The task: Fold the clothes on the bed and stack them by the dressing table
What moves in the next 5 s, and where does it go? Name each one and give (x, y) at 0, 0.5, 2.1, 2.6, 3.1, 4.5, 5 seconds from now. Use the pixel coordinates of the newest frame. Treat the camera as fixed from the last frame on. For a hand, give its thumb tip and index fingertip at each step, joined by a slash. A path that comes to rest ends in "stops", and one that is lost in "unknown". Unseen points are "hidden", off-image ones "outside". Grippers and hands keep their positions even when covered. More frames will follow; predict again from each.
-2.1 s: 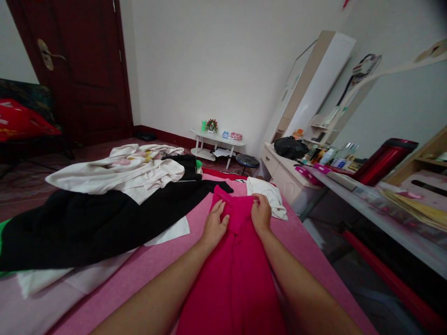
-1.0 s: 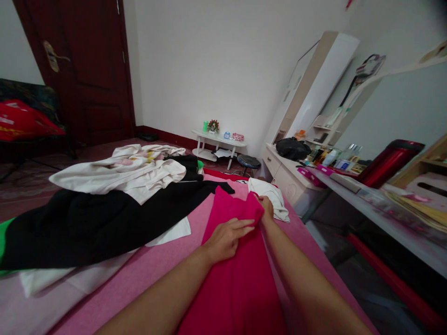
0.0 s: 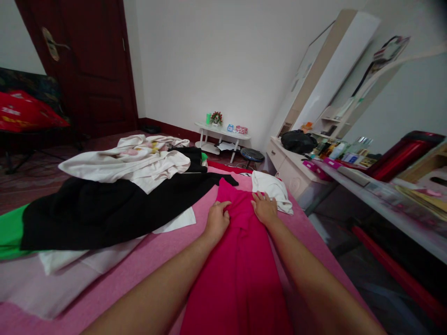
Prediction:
magenta shirt: (238, 256) (237, 278) (241, 252) (234, 287) (235, 283) (234, 285) (233, 281)
left hand: (225, 212)/(231, 202) (217, 231)/(229, 217) (216, 286)/(221, 268) (203, 245)/(198, 241) (212, 220)/(206, 221) (201, 225)/(208, 225) (209, 214)/(214, 210)
right hand: (253, 202)/(250, 194) (270, 256)/(256, 240) (275, 293)/(263, 261) (277, 265)/(271, 260) unknown

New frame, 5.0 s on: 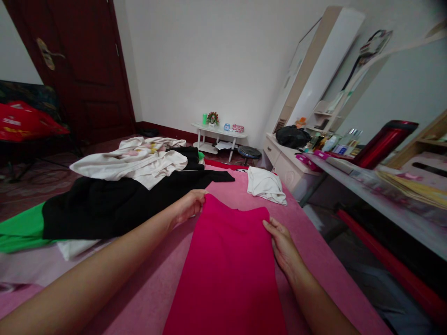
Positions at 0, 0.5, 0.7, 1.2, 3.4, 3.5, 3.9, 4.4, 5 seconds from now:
magenta shirt: (229, 261) (229, 262) (229, 260) (229, 260) (229, 257) (243, 216) (255, 215) (253, 195) (243, 231)
left hand: (206, 205)/(210, 201) (210, 213)/(208, 198) (209, 212)/(206, 196) (207, 214)/(202, 216) (216, 208)/(217, 201) (223, 175)/(226, 170) (218, 211)/(228, 219) (231, 166)/(236, 164) (201, 255)/(214, 261)
right hand: (262, 221)/(261, 217) (259, 222)/(265, 213) (252, 219)/(259, 208) (256, 217)/(261, 211) (251, 213)/(252, 213) (269, 182)/(271, 180) (288, 227)/(287, 227) (283, 176)/(283, 176) (283, 255)/(275, 238)

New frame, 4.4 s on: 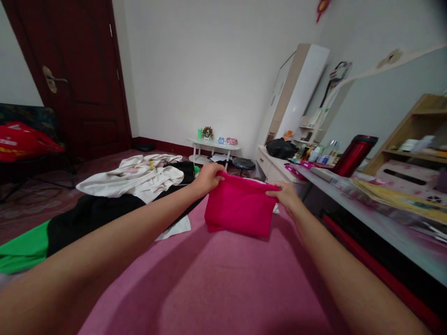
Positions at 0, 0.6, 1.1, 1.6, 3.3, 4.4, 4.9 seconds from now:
magenta shirt: (241, 206) (228, 228) (230, 228) (232, 216) (251, 186) (249, 192) (249, 192)
white T-shirt with colorful print: (140, 177) (140, 177) (140, 177) (140, 177) (140, 177) (140, 177) (175, 203)
left hand: (223, 180)/(227, 178) (197, 266)/(209, 271) (228, 262)/(236, 252) (232, 253)/(232, 264) (229, 255)/(232, 260) (170, 212)/(178, 197) unknown
right hand: (268, 188)/(269, 188) (274, 262)/(267, 246) (237, 227)/(244, 220) (244, 217)/(237, 215) (267, 199)/(263, 198) (236, 222)/(241, 212) (237, 222)/(241, 213)

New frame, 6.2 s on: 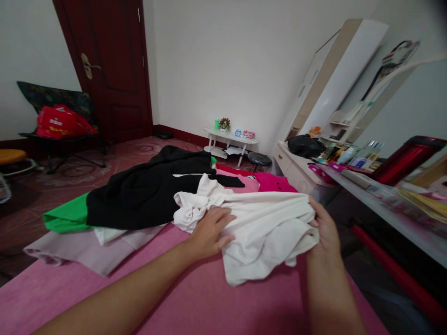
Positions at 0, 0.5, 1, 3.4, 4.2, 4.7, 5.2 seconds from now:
white T-shirt with colorful print: (251, 226) (274, 226) (222, 263) (225, 282) (214, 255) (230, 245) (245, 237)
left hand: (232, 238)/(236, 220) (206, 216)/(218, 210) (215, 201)/(221, 184) (173, 269)/(179, 259) (142, 208)/(139, 212) unknown

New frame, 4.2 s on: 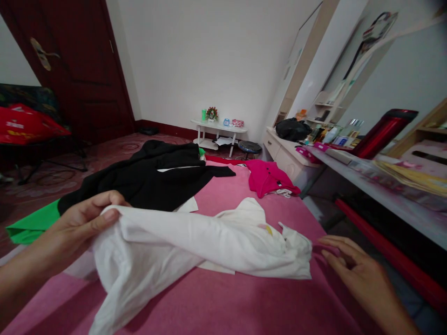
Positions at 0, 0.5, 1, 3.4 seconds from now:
white T-shirt with colorful print: (206, 244) (221, 233) (236, 223) (234, 233)

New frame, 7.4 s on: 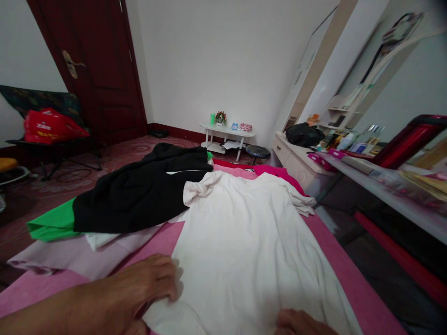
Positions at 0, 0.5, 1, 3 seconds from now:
white T-shirt with colorful print: (244, 247) hidden hidden (255, 225)

